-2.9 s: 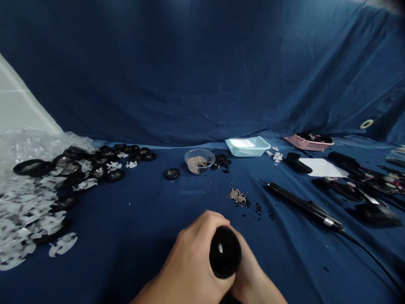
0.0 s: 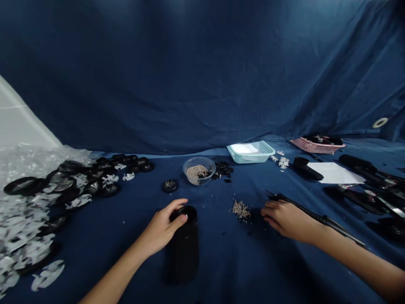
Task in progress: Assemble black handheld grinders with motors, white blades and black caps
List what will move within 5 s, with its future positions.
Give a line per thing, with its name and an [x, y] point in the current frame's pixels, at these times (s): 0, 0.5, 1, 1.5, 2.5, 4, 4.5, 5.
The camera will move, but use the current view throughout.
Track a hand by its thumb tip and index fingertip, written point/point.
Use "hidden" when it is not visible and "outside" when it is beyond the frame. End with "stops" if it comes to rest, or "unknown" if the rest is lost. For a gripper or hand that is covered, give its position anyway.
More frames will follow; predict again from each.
black grinder body: [185, 243] [185, 232] stops
black electric screwdriver: [307, 213] [307, 213] [307, 213] [305, 210] [319, 255] hidden hidden hidden
black grinder body: hidden hidden hidden hidden [264, 144] hidden hidden outside
white plastic blade: hidden hidden hidden hidden hidden hidden [44, 219] [65, 218]
left hand: [187, 212]/[189, 202] [180, 199]/[181, 199] [289, 242]/[299, 236] [268, 223]/[266, 224] [259, 216]/[260, 223] [147, 236]/[141, 192] unknown
right hand: [268, 217]/[265, 220] [262, 219]/[265, 219] [286, 230]/[283, 237] [290, 204]/[292, 196] [318, 268]/[309, 231] unknown

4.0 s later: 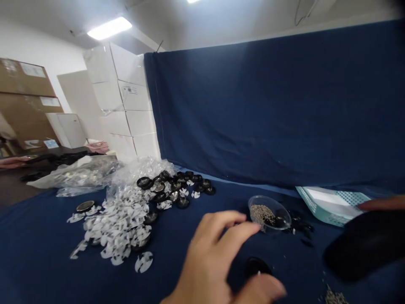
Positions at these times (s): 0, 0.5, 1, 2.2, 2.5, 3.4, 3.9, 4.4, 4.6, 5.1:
black grinder body: hidden hidden [130, 286] [209, 292] [217, 297] [238, 279] [216, 261] [199, 263] stops
white plastic blade: hidden [158, 207] [161, 210] [225, 278] [234, 283] [261, 254] [227, 229] [201, 235] [203, 237] [210, 238]

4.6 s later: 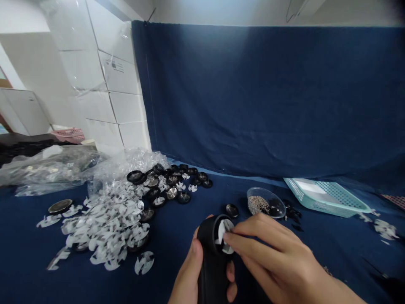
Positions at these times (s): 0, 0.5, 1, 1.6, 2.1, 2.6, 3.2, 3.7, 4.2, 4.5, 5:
black grinder body: [214, 262] [212, 260] [214, 261] [214, 258] [216, 258] [214, 265] [214, 261] [212, 262] [212, 261] [195, 255] [195, 257]
white plastic blade: [225, 236] [235, 237] [245, 238] [232, 232] [227, 230] [225, 228] [227, 229] [226, 229] [233, 226] [217, 251] [216, 251]
left hand: [196, 237]/[226, 251] [214, 245]/[229, 243] [207, 238]/[216, 230] [198, 236]/[211, 223] [202, 241]/[209, 225] [205, 233]/[210, 224] [204, 234]/[211, 224] [202, 234]/[203, 220] [201, 231]/[215, 230] [180, 224]/[208, 230] [184, 231]/[191, 212]

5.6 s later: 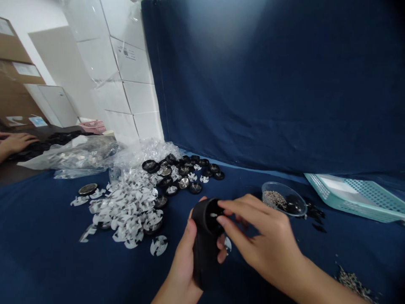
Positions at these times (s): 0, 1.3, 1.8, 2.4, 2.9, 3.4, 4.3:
black grinder body: [206, 242] [206, 242] [209, 243] [212, 233] [237, 237] [236, 238] [198, 238]
white plastic blade: [228, 245] [222, 214] [219, 215] hidden hidden hidden [196, 211]
left hand: [191, 216]/[207, 204] [193, 218]/[202, 202] [199, 217]/[211, 207] [225, 242]/[198, 202] [219, 233]/[214, 204] [216, 234]/[210, 203] [189, 209]/[208, 224]
right hand: [230, 216]/[221, 208] [232, 211]/[225, 218] [230, 216]/[220, 221] [245, 213]/[239, 192] [242, 200]/[225, 214] [243, 198]/[223, 222] [171, 187]/[170, 181]

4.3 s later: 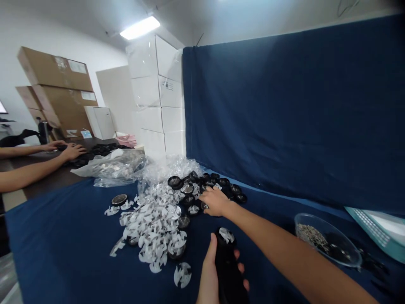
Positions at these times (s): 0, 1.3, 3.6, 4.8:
black grinder body: [229, 269] hidden hidden [85, 203]
black cap with metal mesh: [202, 204] hidden hidden [93, 194]

